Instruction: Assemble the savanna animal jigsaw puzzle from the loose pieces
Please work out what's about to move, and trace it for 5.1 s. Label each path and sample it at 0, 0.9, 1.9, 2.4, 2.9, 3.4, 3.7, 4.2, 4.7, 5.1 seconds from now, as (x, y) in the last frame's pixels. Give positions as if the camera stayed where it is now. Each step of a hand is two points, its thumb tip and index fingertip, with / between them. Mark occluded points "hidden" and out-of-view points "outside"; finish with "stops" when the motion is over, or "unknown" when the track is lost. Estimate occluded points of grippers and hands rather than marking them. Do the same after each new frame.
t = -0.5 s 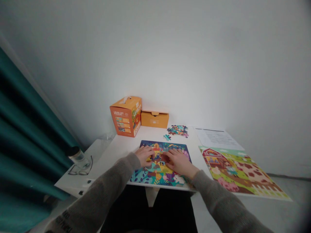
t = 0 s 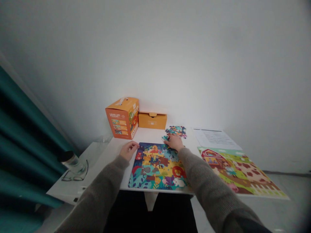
teal jigsaw piece: (166, 138) (159, 145) (161, 154) (158, 155) (158, 161) (153, 168) (157, 168) (165, 176) (149, 164) (156, 165)
left hand: (137, 146)/(138, 148) (145, 148)/(145, 147) (152, 153)/(153, 144) (148, 152)/(151, 146) (139, 154)/(140, 154) (139, 155)/(140, 154) (139, 154)/(140, 155) (161, 181)/(166, 164) (146, 168)/(150, 157) (155, 170)/(157, 158)
right hand: (165, 141)/(168, 137) (163, 147)/(165, 146) (166, 157)/(167, 152) (164, 156)/(164, 156) (164, 163)/(164, 162) (159, 169)/(157, 168) (163, 171)/(163, 170) (170, 176)/(169, 175) (184, 161)/(181, 159) (190, 162)/(187, 161)

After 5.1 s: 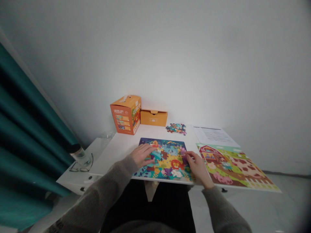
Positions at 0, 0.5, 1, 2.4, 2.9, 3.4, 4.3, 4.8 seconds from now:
teal jigsaw piece: (156, 155) (160, 156) (161, 155) (161, 154) (168, 157) (171, 159) (168, 160) (164, 160)
left hand: (154, 160)/(157, 150) (158, 161)/(158, 155) (157, 161)/(159, 152) (154, 159)/(156, 154) (154, 157)/(157, 156) (159, 160)/(163, 155) (166, 160)/(168, 156) (164, 159)/(162, 156)
right hand: (188, 155)/(185, 154) (165, 157)/(166, 163) (166, 154)/(168, 161) (165, 155)/(165, 155) (172, 158)/(171, 158) (176, 161)/(174, 160) (171, 153)/(169, 152) (167, 157)/(165, 154)

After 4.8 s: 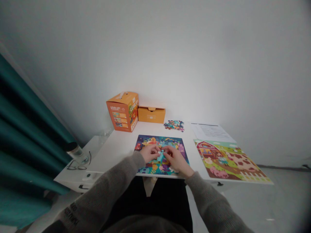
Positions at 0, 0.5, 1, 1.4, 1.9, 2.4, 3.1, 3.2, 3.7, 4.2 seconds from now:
left hand: (162, 155)/(160, 153) (157, 160)/(159, 156) (158, 164)/(160, 158) (159, 164)/(159, 160) (156, 168)/(159, 166) stops
right hand: (164, 153)/(162, 151) (163, 156)/(160, 154) (163, 156)/(160, 154) (162, 160)/(159, 155) (163, 162)/(160, 155) (163, 158)/(160, 157) (158, 149)/(155, 147) (159, 149)/(155, 146) (162, 150)/(156, 146) (169, 165)/(166, 164)

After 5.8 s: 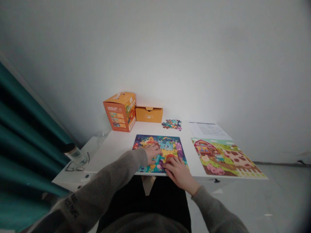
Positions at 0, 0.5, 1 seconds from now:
left hand: (154, 161)/(161, 156) (158, 156)/(163, 155) (160, 156)/(163, 155)

